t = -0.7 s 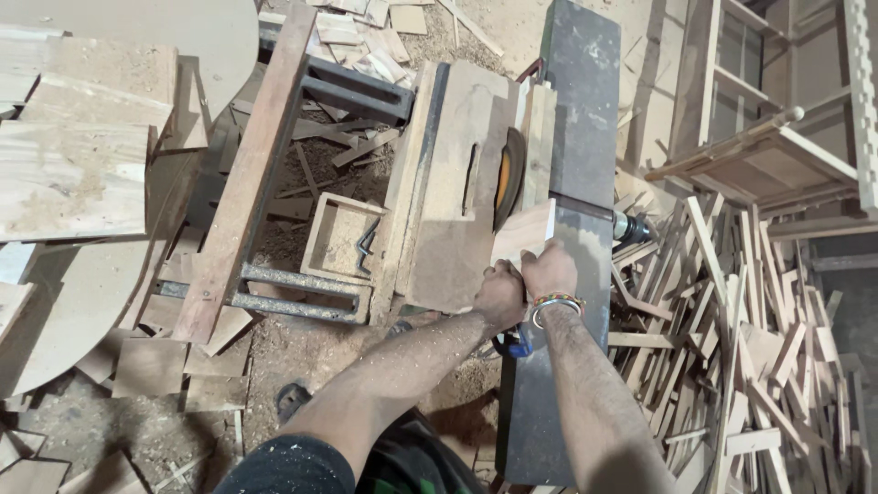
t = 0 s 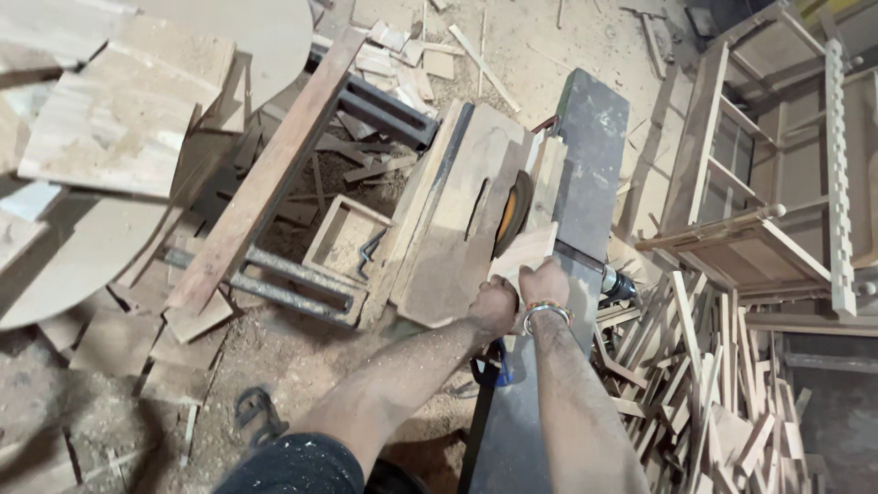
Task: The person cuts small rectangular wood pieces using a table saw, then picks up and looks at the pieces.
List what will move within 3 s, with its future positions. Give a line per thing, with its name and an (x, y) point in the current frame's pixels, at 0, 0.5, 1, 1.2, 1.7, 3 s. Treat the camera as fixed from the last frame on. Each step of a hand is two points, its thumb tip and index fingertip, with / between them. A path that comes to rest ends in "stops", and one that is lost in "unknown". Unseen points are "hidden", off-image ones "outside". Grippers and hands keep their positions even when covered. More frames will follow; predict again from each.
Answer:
small rectangular light wood piece: (524, 255) (523, 252) (525, 243) (525, 238) (529, 232) (533, 226)
left hand: (516, 311)/(505, 291) (512, 314)/(508, 305) (516, 295)/(515, 294) (517, 295)/(514, 291) (519, 292)/(516, 287) (523, 283)/(519, 279)
right hand: (523, 265)/(546, 262) (527, 259)/(549, 255) (529, 249)/(551, 247) (531, 245)/(553, 242) (532, 240)/(555, 238) (537, 231)/(561, 232)

